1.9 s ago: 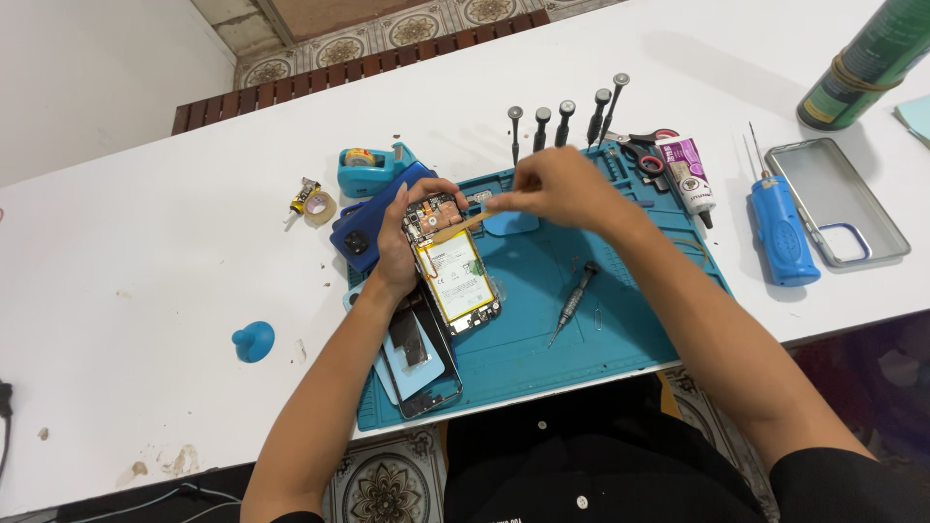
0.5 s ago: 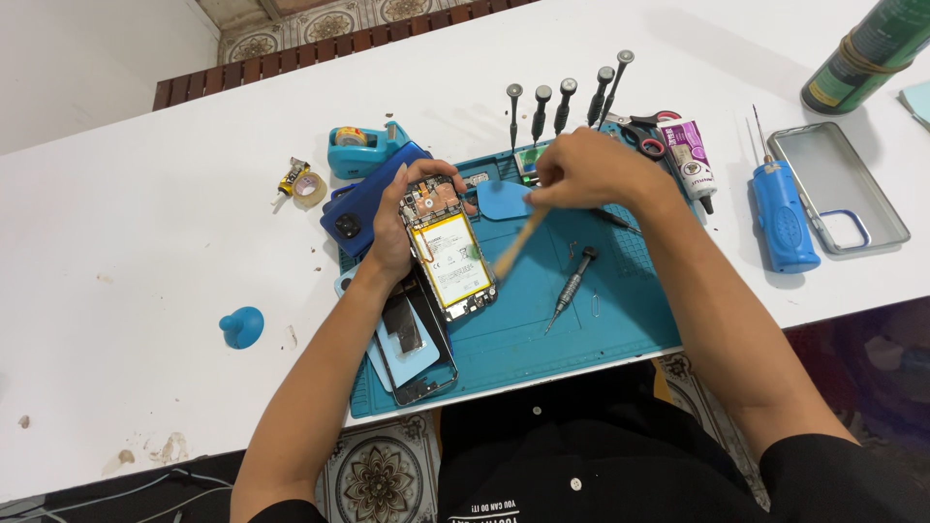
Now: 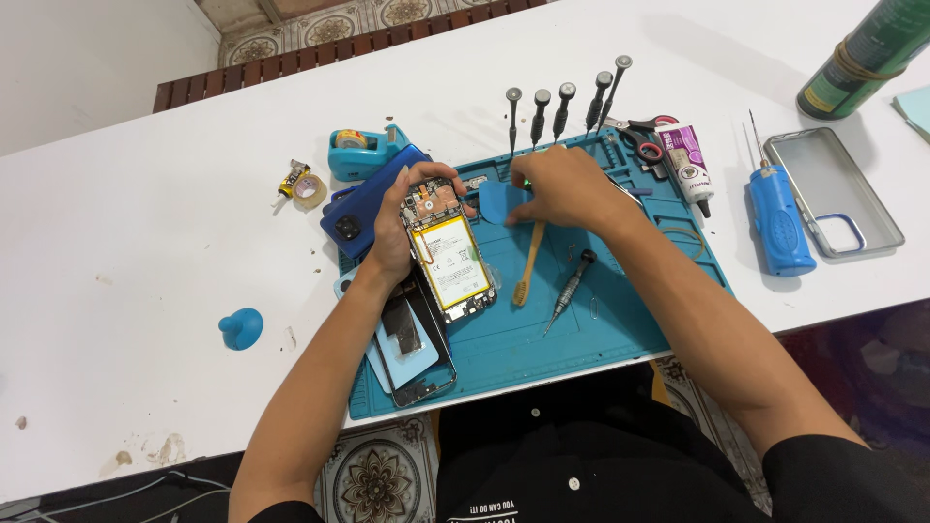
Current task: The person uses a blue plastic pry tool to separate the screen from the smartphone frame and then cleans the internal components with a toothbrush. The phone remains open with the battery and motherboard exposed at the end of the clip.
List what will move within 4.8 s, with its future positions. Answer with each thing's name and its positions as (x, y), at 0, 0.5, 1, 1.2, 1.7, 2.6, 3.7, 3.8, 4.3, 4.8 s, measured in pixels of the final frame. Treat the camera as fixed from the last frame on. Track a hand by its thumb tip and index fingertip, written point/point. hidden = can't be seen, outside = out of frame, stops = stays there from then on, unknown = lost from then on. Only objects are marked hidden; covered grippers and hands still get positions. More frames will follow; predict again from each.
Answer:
blue plastic pry tool: (501, 202) (483, 167) (482, 243) (490, 237) (474, 222) (468, 233) (471, 232) (471, 232) (470, 226) (464, 226)
right hand: (504, 228)/(517, 187) (484, 187)/(501, 189) (490, 255)/(522, 242) (502, 247)/(524, 245) (486, 230)/(477, 221) (479, 242)/(467, 224) (481, 241)/(480, 238) (480, 241)/(479, 233) (475, 237)/(473, 225) (467, 236)/(462, 223)

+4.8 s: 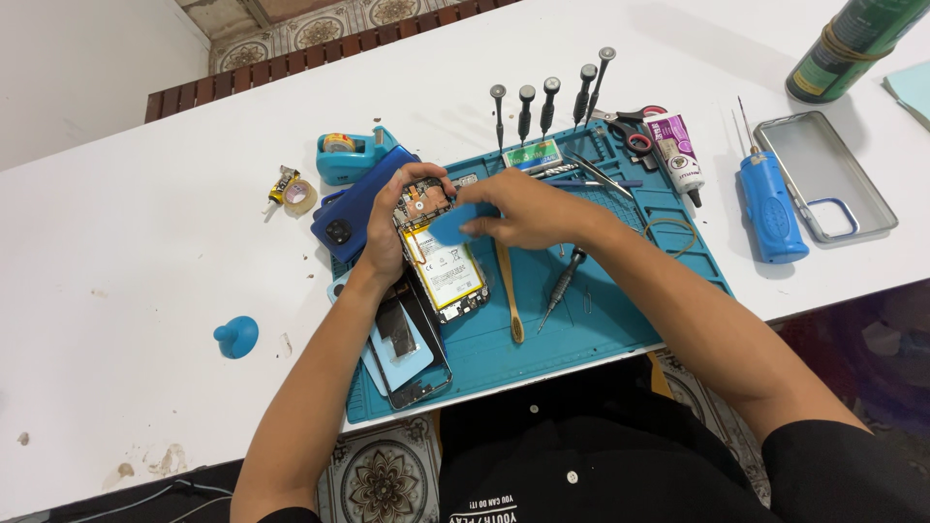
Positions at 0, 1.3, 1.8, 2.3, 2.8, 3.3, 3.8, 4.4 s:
blue plastic pry tool: (456, 225) (444, 238) (467, 237) (488, 238) (487, 239) (484, 237) (481, 234) (478, 229)
right hand: (459, 235)/(454, 222) (451, 252)/(466, 248) (475, 251)/(499, 241) (490, 249)/(516, 255) (488, 252)/(517, 257) (487, 249)/(514, 254) (489, 247)/(513, 250) (481, 239)/(507, 239)

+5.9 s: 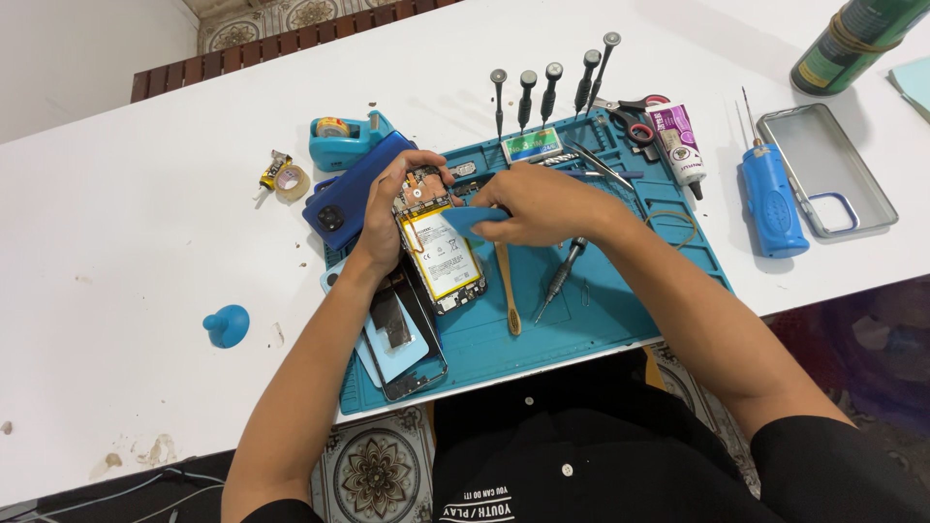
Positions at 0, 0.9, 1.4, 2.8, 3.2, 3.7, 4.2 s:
right hand: (479, 232)/(499, 237) (474, 230)/(487, 230) (476, 233)/(477, 230) (477, 234)/(507, 231) (476, 230)/(511, 229) (477, 230)/(478, 216) (470, 221)/(469, 201)

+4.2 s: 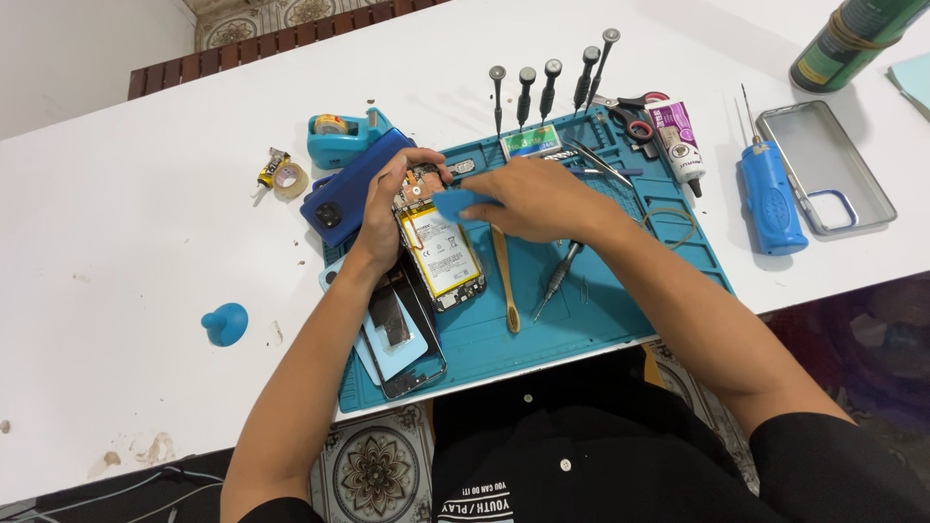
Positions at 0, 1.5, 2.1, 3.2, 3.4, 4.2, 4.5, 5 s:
right hand: (468, 218)/(467, 198) (469, 234)/(461, 212) (477, 228)/(479, 212) (464, 201)/(464, 175) (466, 203)/(463, 179) (465, 209)/(491, 200) (472, 218)/(507, 216) (474, 219)/(522, 242)

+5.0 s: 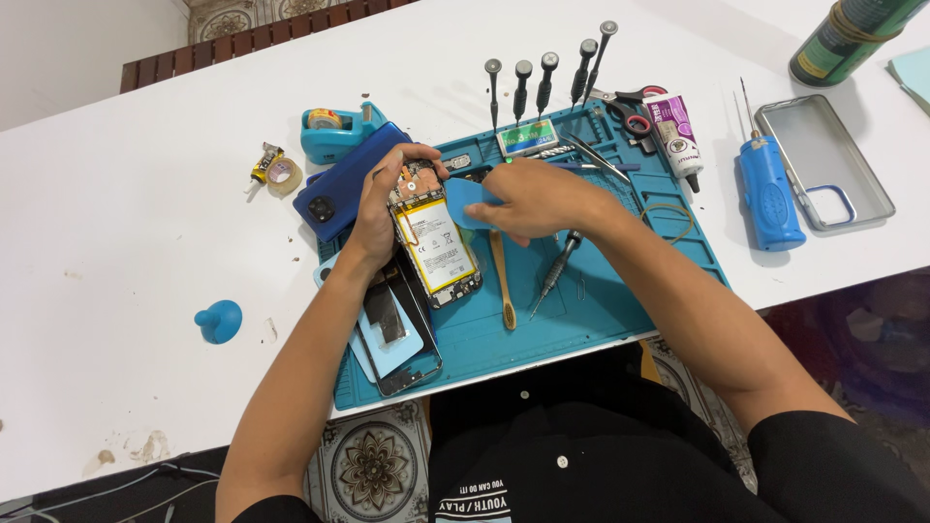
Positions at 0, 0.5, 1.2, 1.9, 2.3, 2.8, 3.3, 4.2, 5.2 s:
blue plastic pry tool: (469, 202) (469, 201) (460, 205) (462, 212) (465, 204) (454, 215) (456, 212) (455, 217) (446, 219)
right hand: (471, 215)/(520, 238) (472, 211)/(509, 226) (458, 215)/(494, 225) (463, 227)/(482, 208) (469, 218)/(477, 194) (462, 233)/(477, 211) (461, 229)/(483, 208) (460, 234)/(493, 221) (453, 238)/(481, 223)

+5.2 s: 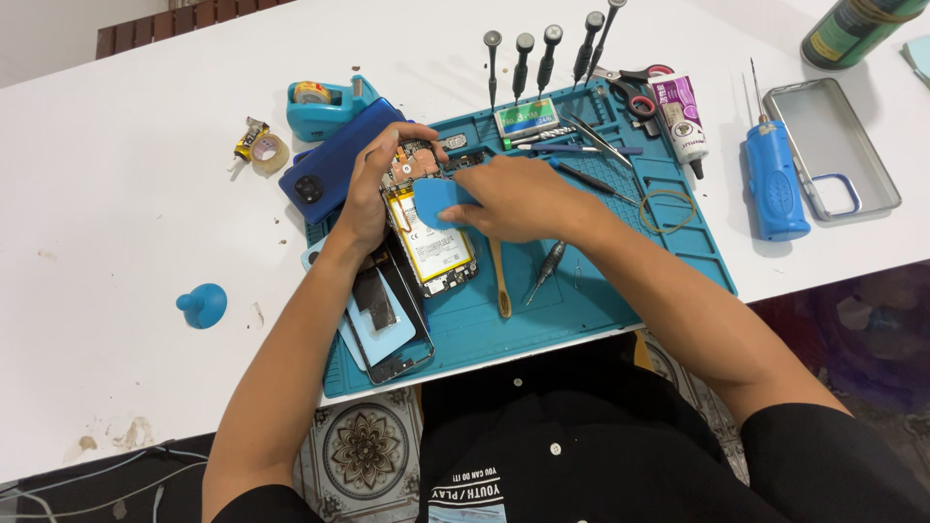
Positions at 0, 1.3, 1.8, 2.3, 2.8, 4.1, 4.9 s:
blue plastic pry tool: (440, 202) (460, 195) (459, 203) (463, 198) (457, 206) (459, 197) (454, 200)
right hand: (447, 221)/(477, 206) (463, 214)/(493, 199) (464, 221)/(495, 210) (465, 214)/(499, 203) (463, 219)/(498, 212) stops

